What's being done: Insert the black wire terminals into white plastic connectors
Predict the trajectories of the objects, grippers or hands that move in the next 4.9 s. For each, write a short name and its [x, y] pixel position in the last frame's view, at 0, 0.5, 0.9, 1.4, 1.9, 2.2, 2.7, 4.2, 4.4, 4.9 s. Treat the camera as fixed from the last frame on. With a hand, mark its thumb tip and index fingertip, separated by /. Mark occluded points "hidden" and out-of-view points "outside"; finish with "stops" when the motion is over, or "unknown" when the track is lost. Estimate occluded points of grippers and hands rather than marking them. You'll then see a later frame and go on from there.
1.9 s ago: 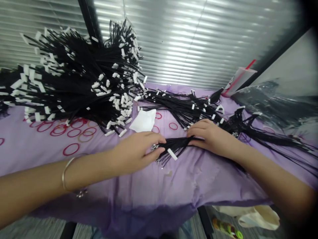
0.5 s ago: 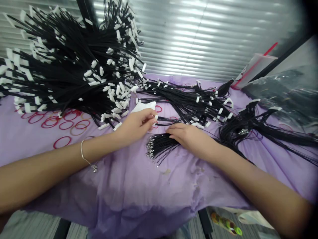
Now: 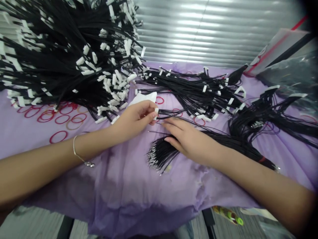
white connector with black wires: [158, 114] [160, 119] [156, 134] [154, 132] [154, 131] [154, 131] [155, 131] [155, 135] [155, 134] [154, 130]
black wire bundle with red rubber band: [211, 137] [208, 153] [209, 141] stops
left hand: [158, 115]/[158, 114] [162, 118]/[161, 122] [158, 134]/[160, 137] [157, 131]/[159, 134] [157, 131]/[160, 134] [158, 130]/[159, 134] [157, 130]/[160, 134] [157, 134]/[159, 137] [158, 133]/[160, 135] [156, 130]/[155, 133]
right hand: [167, 137]/[162, 124] [173, 163]/[170, 167] [170, 145]/[168, 147] [169, 137]/[169, 142] [170, 136]/[173, 143] [169, 137]/[171, 143] [171, 138]/[172, 144] [162, 138]/[163, 144] [162, 138]/[162, 143] [183, 145]/[176, 140]

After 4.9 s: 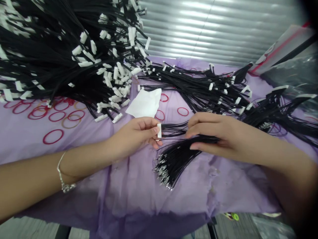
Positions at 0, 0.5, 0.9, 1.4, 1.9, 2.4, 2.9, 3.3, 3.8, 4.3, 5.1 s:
right hand: [194, 147]/[185, 142] [182, 134]/[181, 139] [177, 136]/[177, 142] [174, 135]/[177, 142] [173, 140]/[171, 140] [172, 139]/[167, 138] [174, 139]/[173, 142] [176, 149]/[176, 144] [182, 133]/[182, 126] [175, 136]/[174, 138] [171, 139]/[168, 137]

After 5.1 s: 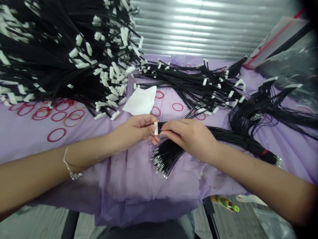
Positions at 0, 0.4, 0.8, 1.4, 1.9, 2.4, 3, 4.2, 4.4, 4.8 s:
white connector with black wires: [157, 128] [156, 128] [157, 129] [157, 129] [160, 119] [161, 121] [157, 128] [159, 130] stops
left hand: [160, 128]/[159, 131] [159, 128]/[160, 130] [161, 129]/[158, 130] [162, 129]/[161, 129] [158, 122]/[164, 112] [159, 124]/[164, 121] [160, 129]/[162, 132] [161, 132]/[163, 134] stops
right hand: [165, 133]/[163, 131] [169, 142]/[167, 143] [175, 132]/[177, 136] [167, 132]/[168, 136] [169, 140]/[167, 139] [168, 137]/[167, 139] [173, 138]/[170, 141] [171, 129]/[172, 135] stops

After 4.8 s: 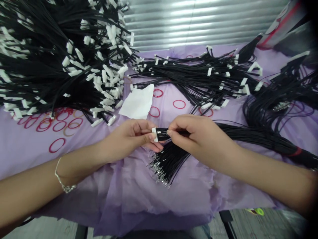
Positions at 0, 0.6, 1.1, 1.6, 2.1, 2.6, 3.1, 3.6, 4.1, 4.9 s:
right hand: [172, 133]/[174, 141] [170, 135]/[172, 141] [169, 132]/[171, 138] [168, 134]/[169, 140] [165, 135]/[167, 142] [167, 140]/[165, 137] [166, 137]/[167, 141] [166, 134]/[166, 140] [166, 132]/[166, 135] [163, 136]/[167, 138]

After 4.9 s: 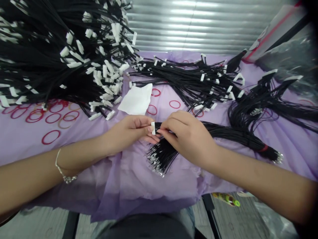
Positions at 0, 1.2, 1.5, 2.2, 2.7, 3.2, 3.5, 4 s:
right hand: [161, 131]/[164, 133] [161, 128]/[163, 131] [160, 126]/[163, 130] [165, 126]/[158, 123] [167, 137]/[167, 139] [168, 129]/[168, 132] [166, 128]/[167, 130] [169, 130]/[169, 133]

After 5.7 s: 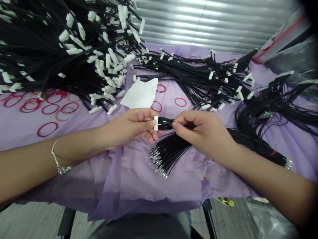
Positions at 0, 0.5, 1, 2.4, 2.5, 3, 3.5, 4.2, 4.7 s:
white connector with black wires: [158, 123] [158, 122] [158, 124] [160, 120] [164, 123] [178, 117] [294, 56] outside [314, 80]
left hand: [160, 124]/[162, 124] [162, 124]/[163, 126] [162, 125]/[162, 127] [166, 123]/[161, 125] [167, 123]/[160, 124] [163, 130]/[170, 114] [165, 166]/[179, 143] [167, 166]/[178, 144] [164, 165]/[176, 149]
right hand: [177, 126]/[177, 134] [177, 125]/[178, 133] [173, 128]/[172, 134] [178, 115]/[174, 111] [190, 101]/[183, 96] [203, 125]/[201, 118] [317, 56]/[282, 72] outside outside

